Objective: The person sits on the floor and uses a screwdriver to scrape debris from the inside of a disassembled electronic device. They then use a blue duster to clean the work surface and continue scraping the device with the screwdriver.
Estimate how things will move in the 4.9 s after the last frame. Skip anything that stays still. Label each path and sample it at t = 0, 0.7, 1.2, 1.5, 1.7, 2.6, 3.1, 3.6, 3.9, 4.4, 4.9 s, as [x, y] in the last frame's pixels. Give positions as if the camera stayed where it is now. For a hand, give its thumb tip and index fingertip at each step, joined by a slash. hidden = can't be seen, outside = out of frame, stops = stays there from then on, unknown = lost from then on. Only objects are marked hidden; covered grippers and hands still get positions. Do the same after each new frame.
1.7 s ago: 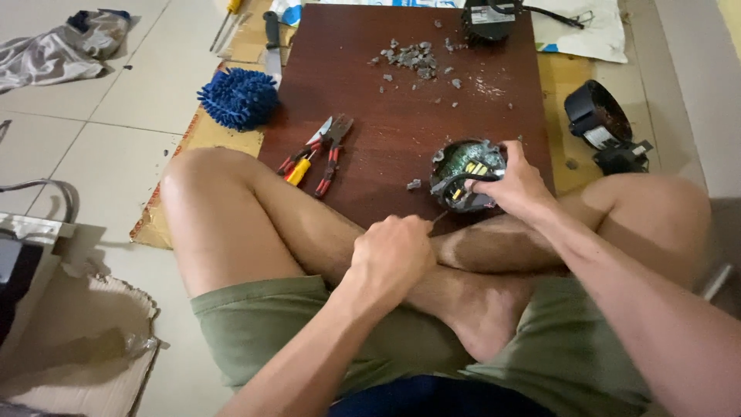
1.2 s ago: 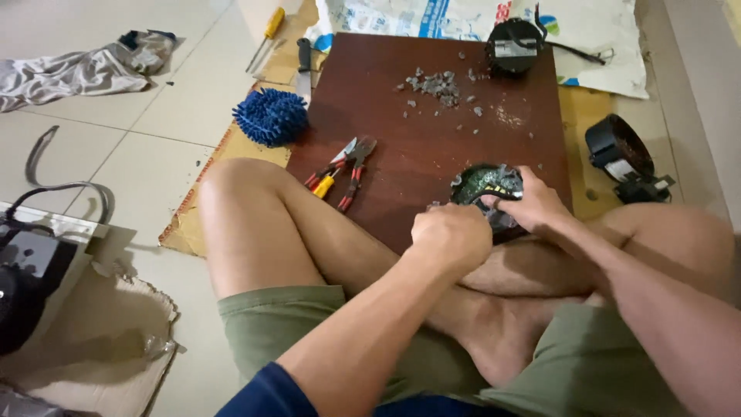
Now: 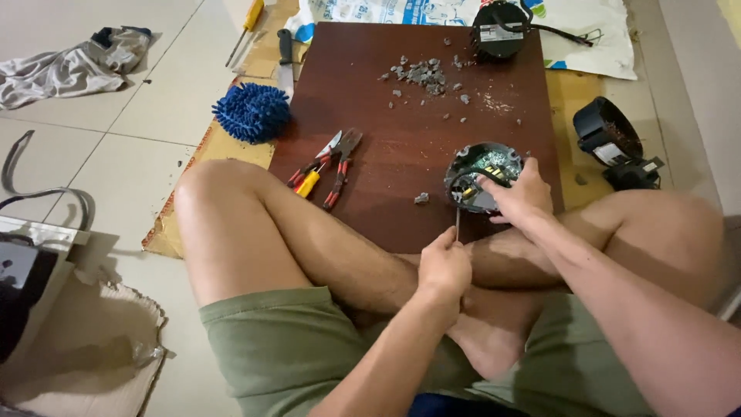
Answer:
dark-handled screwdriver: [457, 229] [439, 231] [434, 229] [432, 230] [448, 222] [380, 177] [422, 180] stops
red and black pliers: [336, 164] [336, 164] [336, 164] [336, 164] [336, 164] [336, 164] [339, 157] [379, 152] [430, 202] [451, 213] [475, 226]
left hand: [462, 247]/[458, 232] [442, 232]/[450, 220] [437, 243]/[446, 228] [433, 248]/[445, 236] [451, 240]/[454, 224] [384, 194]/[387, 198] [346, 168]/[316, 158] [367, 169]/[359, 154] [404, 207]/[405, 200] [430, 216]/[421, 202] [452, 223]/[441, 230]
right hand: [479, 177]/[519, 170] [476, 178]/[516, 171] [481, 178]/[515, 162] [472, 186]/[500, 163] [486, 178]/[515, 161] [498, 175]/[499, 171] [482, 193]/[509, 168] [483, 194]/[504, 174] [486, 197]/[505, 176] [491, 199]/[509, 180] [498, 193]/[518, 166]

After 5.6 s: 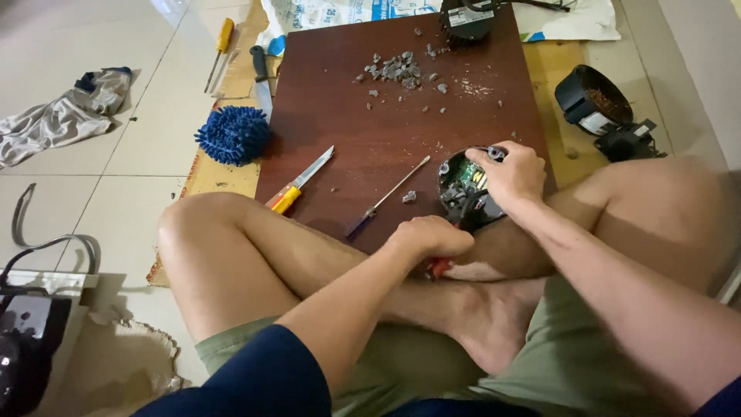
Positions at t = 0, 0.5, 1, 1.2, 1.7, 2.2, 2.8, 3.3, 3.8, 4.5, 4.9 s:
round black motor housing with circuit board: [471, 185] [462, 193] [447, 192] [446, 196] [454, 187] [446, 195] [452, 191] [477, 160] stops
red and black pliers: [456, 231] [430, 229] [403, 216] [400, 226] [400, 203] [401, 216] [427, 223] [416, 199] [402, 206] [340, 176] [338, 176]
left hand: [456, 261]/[447, 269] [415, 243]/[406, 223] [386, 230]/[393, 210] [386, 249]/[395, 237] [380, 217]/[379, 205] [384, 222]/[377, 216] [423, 237]/[405, 233] [403, 225]/[403, 227] [389, 217]/[394, 196] [358, 191]/[361, 196] [348, 186]/[325, 186]
right hand: [466, 152]/[486, 153] [453, 158]/[470, 158] [434, 155]/[453, 161] [435, 153]/[456, 163] [455, 144]/[472, 155] [440, 187]/[488, 169] [451, 163]/[475, 165] [504, 124]/[510, 153] [447, 194]/[439, 156] [588, 111]/[577, 122] [535, 73]/[553, 102]

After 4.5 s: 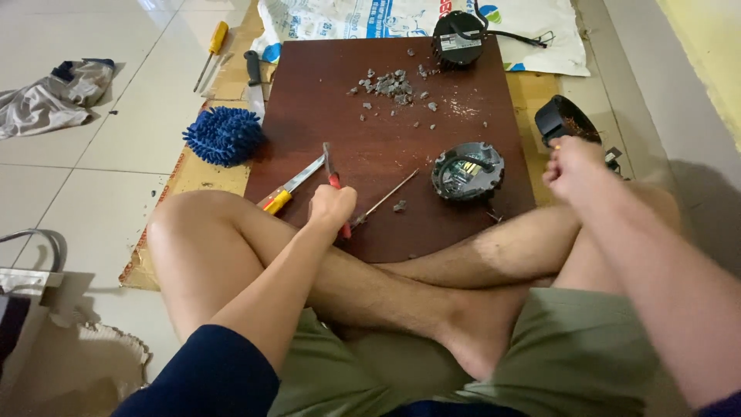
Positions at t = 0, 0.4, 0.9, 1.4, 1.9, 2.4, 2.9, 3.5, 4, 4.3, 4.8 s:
round black motor housing with circuit board: [468, 171] [468, 171] [461, 180] [453, 178] [447, 184] [458, 181] [472, 130] [459, 145] [486, 150] [452, 143] [513, 144]
dark-handled screwdriver: [377, 205] [377, 205] [373, 202] [385, 235] [412, 230] [407, 230] [332, 206] [331, 218] [363, 197] [354, 200] [355, 234]
left hand: [351, 197]/[353, 203] [340, 193]/[317, 191] [359, 216]/[355, 210] [397, 244]/[404, 231] [414, 243]/[422, 241] [417, 238]/[422, 230] [371, 208]/[375, 199] [379, 218]/[379, 207] [385, 213]/[391, 203] [385, 216]/[390, 204] [362, 239]/[374, 233]
right hand: [564, 136]/[555, 145] [522, 97]/[535, 126] [462, 197]/[490, 170] [460, 193]/[486, 155] [458, 200]/[479, 155] [459, 196]/[495, 169] [471, 145]/[511, 115] [471, 162]/[493, 125] [490, 170]/[524, 143] [470, 158]/[481, 129] [517, 157]/[547, 144]

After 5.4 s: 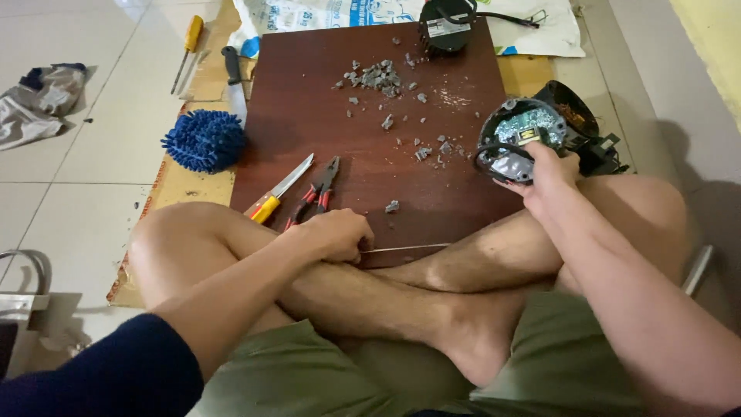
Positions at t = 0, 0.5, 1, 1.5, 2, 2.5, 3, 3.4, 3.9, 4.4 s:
round black motor housing with circuit board: [521, 139] [520, 138] [518, 141] [513, 143] [509, 149] [517, 144] [513, 152] [481, 173] [472, 180] [466, 186]
dark-handled screwdriver: [382, 249] [354, 237] [363, 233] [408, 223] [394, 186] [413, 209] [434, 182] [387, 171] [428, 242] [433, 241]
left hand: [359, 260]/[369, 251] [324, 226]/[333, 228] [338, 228]/[338, 225] [379, 228]/[386, 222] [368, 194]/[374, 193] [386, 207]/[391, 205] [406, 191]/[409, 190] [380, 191]/[380, 192] [418, 261]/[424, 252] [422, 263]/[432, 249]
right hand: [532, 142]/[544, 150] [525, 142]/[541, 150] [523, 143]/[549, 146] [520, 146]/[547, 149] [512, 144]/[540, 148] [525, 145]/[544, 153] [515, 147]/[536, 154] [484, 171]/[507, 168] [474, 182]/[499, 162] [468, 182]/[491, 160]

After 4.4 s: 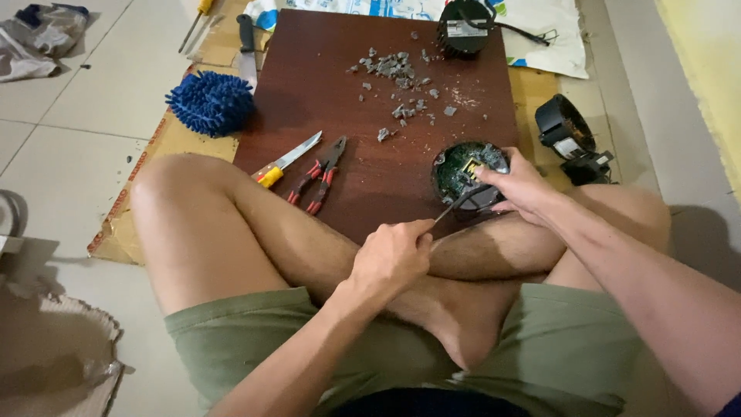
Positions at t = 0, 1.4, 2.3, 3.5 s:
round black motor housing with circuit board: [470, 176] [485, 166] [467, 185] [462, 182]
dark-handled screwdriver: [438, 220] [465, 211] [437, 236] [433, 203]
left hand: [425, 239]/[435, 229] [462, 218]/[466, 215] [447, 248]/[444, 231] [420, 216]/[435, 225]
right hand: [473, 171]/[496, 155] [480, 156]/[512, 163] [468, 183]/[495, 168] [469, 177]/[485, 158]

